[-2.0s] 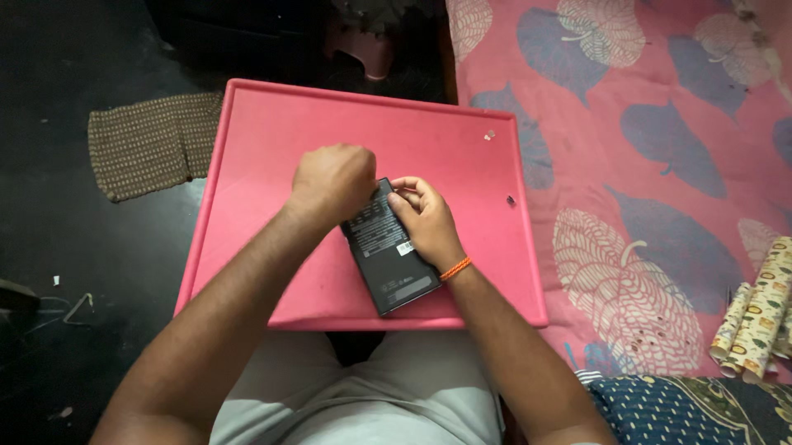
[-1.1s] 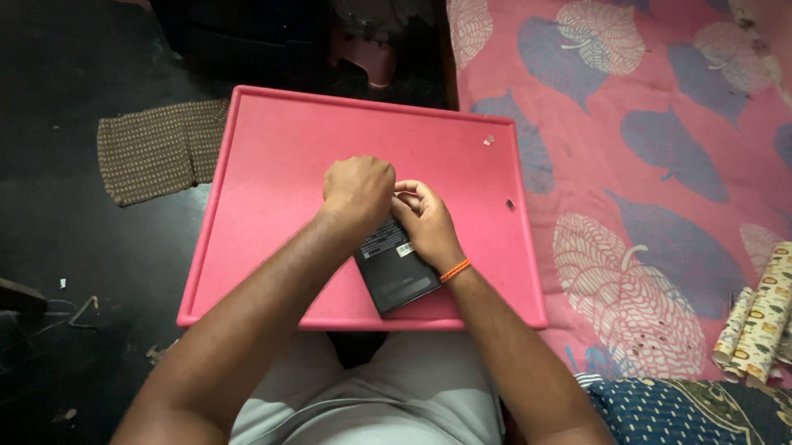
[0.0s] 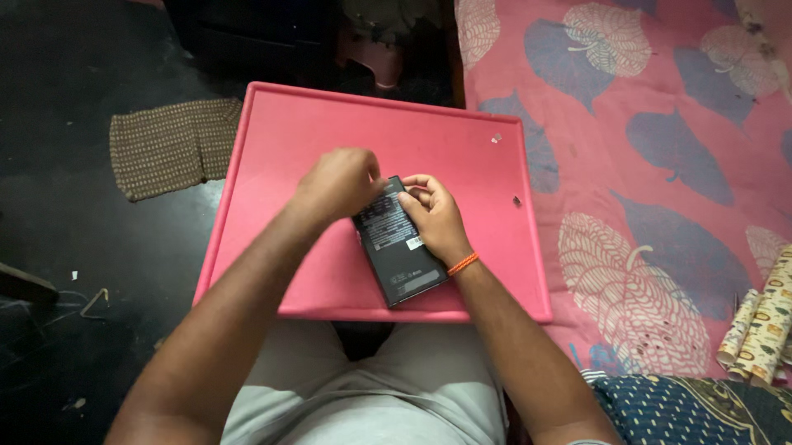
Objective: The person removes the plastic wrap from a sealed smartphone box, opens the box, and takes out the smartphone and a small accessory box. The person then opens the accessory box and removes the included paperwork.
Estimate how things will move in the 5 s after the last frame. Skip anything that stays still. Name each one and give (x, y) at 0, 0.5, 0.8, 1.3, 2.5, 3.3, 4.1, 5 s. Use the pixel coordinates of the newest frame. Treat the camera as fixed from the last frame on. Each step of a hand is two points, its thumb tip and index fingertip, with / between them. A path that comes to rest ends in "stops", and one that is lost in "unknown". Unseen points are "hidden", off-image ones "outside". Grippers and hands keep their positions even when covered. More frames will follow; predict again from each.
left hand: (382, 186)/(370, 179) (384, 196)/(383, 191) (384, 195)/(385, 191) (391, 190)/(388, 187) (371, 187)/(383, 188) (375, 182)/(372, 184) (368, 190)/(377, 184) (273, 201)/(296, 178)

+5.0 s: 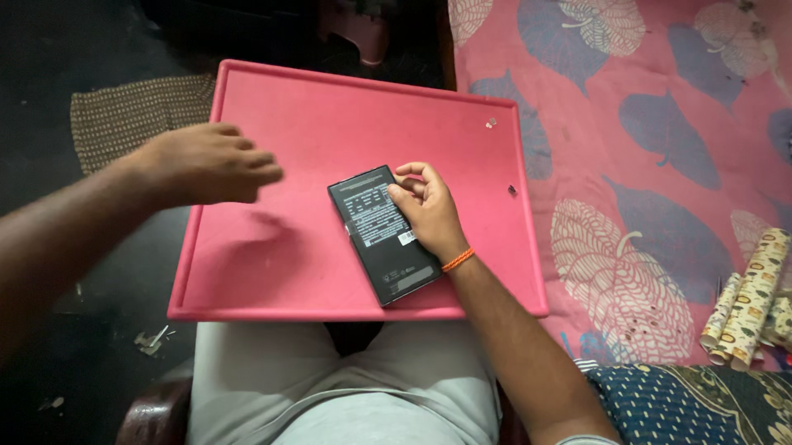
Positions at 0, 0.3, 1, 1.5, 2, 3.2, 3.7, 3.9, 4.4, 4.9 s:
black smartphone box: (385, 235) (385, 230) (375, 226) (384, 226) (367, 218) (338, 196) (342, 191) (340, 192) (340, 191) (335, 197)
clear plastic wrap strip: hidden (259, 179) (360, 222) (531, 229) hidden hidden hidden hidden hidden hidden
left hand: (254, 197)/(278, 172) (257, 190)/(261, 169) (357, 233)/(364, 214) (372, 265)/(373, 238) (370, 292)/(378, 263) (326, 267)/(323, 239) (329, 261)/(327, 234) (329, 261)/(325, 234) (327, 264)/(324, 237) (328, 269)/(322, 240)
right hand: (392, 190)/(398, 174) (395, 184)/(401, 170) (379, 223)/(379, 215) (557, 202)/(545, 222) (523, 238)/(521, 234) (583, 219)/(569, 236) (527, 175)/(524, 164) (519, 182)/(517, 166) (514, 193)/(516, 188) (510, 264)/(508, 258)

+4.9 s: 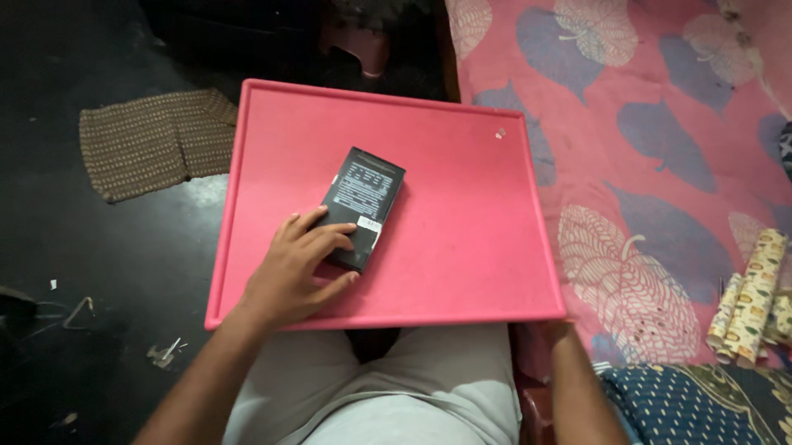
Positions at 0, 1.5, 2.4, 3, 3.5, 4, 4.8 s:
left hand: (352, 280)/(345, 251) (370, 277)/(370, 223) stops
right hand: (518, 273)/(516, 268) (399, 228)/(399, 208) (394, 225)/(402, 215) (390, 225)/(397, 217) (387, 230)/(395, 225) (392, 224)/(400, 221) (411, 227)/(406, 210)

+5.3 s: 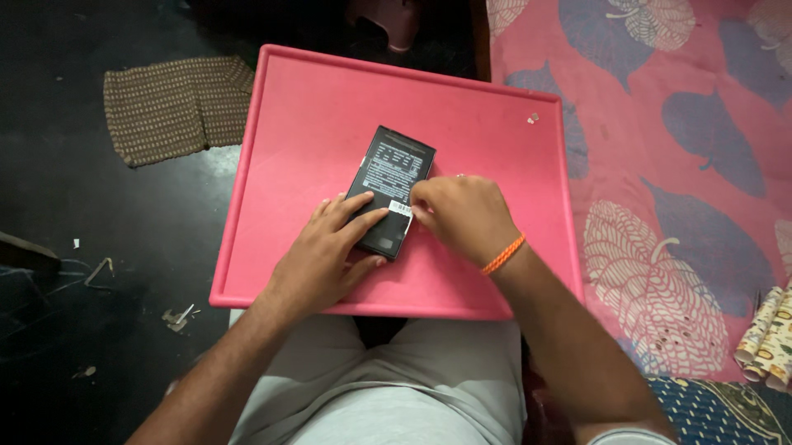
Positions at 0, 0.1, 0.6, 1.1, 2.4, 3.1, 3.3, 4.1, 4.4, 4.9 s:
black smartphone box: (389, 192) (387, 192) (388, 190) (389, 191) (389, 189) (413, 222) stops
left hand: (380, 265)/(385, 209) (380, 265)/(385, 209) (380, 262)/(383, 208) (381, 265)/(384, 209) (384, 264)/(385, 207) (356, 264)/(383, 213) (362, 261)/(376, 192) (360, 254)/(363, 183) stops
right hand: (418, 208)/(424, 209) (412, 205)/(427, 208) (409, 296)/(409, 292) (428, 215)/(426, 187) (409, 232)/(396, 206) (382, 261)/(379, 226) (381, 253)/(361, 226) (360, 248)/(357, 231) stops

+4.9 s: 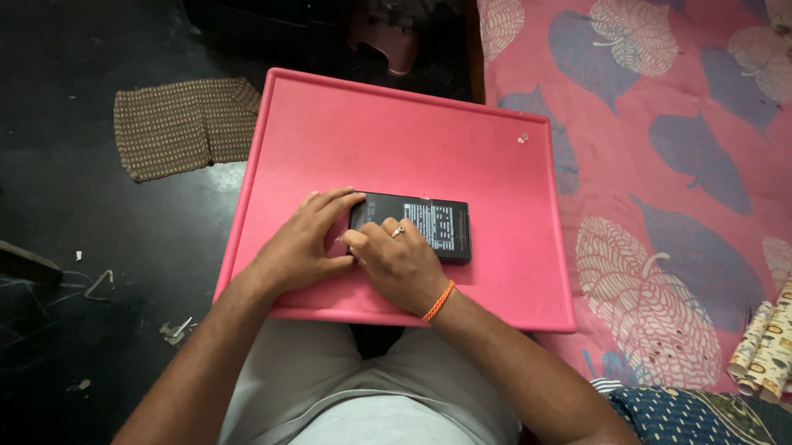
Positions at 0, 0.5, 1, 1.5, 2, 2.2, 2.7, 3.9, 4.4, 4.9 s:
black smartphone box: (410, 229) (409, 229) (408, 229) (408, 229) (408, 229) (408, 229) (412, 224) (407, 216) (407, 209) (405, 201)
clear plastic wrap strip: hidden hidden (359, 234) (372, 233) (367, 234) (364, 246) (505, 227) hidden hidden hidden
left hand: (353, 262)/(360, 196) (353, 261)/(360, 195) (353, 247)/(360, 216) (362, 240)/(363, 228) (362, 237)/(362, 236) (358, 245)/(351, 240) (354, 249)/(347, 235) (369, 246)/(360, 223) (356, 225)/(353, 208) (360, 213)/(351, 200)
right hand: (358, 252)/(350, 240) (357, 252)/(350, 239) (364, 235)/(370, 228) (373, 230)/(374, 223) (370, 240)/(370, 229) (368, 247)/(374, 245) (534, 218)/(519, 223) (540, 246)/(544, 247) (500, 215)/(505, 199) (407, 257)/(428, 181)

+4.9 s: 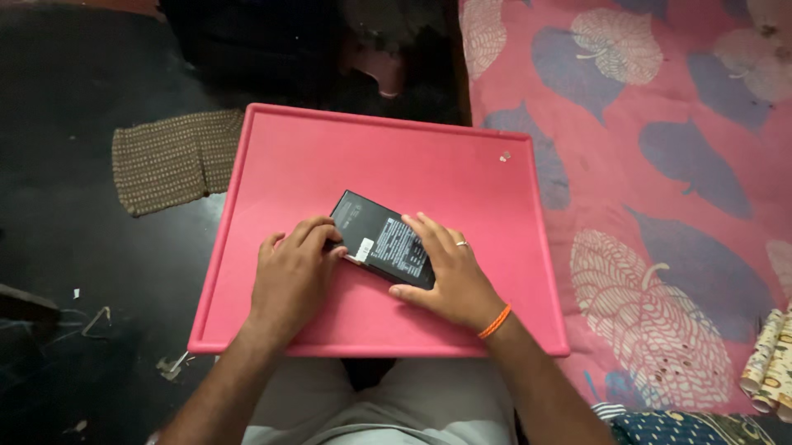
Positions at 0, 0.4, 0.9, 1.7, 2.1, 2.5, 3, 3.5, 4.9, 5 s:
left hand: (343, 252)/(335, 239) (341, 251)/(334, 239) (342, 250)/(333, 237) (340, 246)/(334, 246) (341, 250)/(334, 240) (341, 256)/(336, 243) (329, 247)/(324, 248) (319, 242)/(325, 242) (330, 256)/(321, 243) (333, 259)/(323, 235)

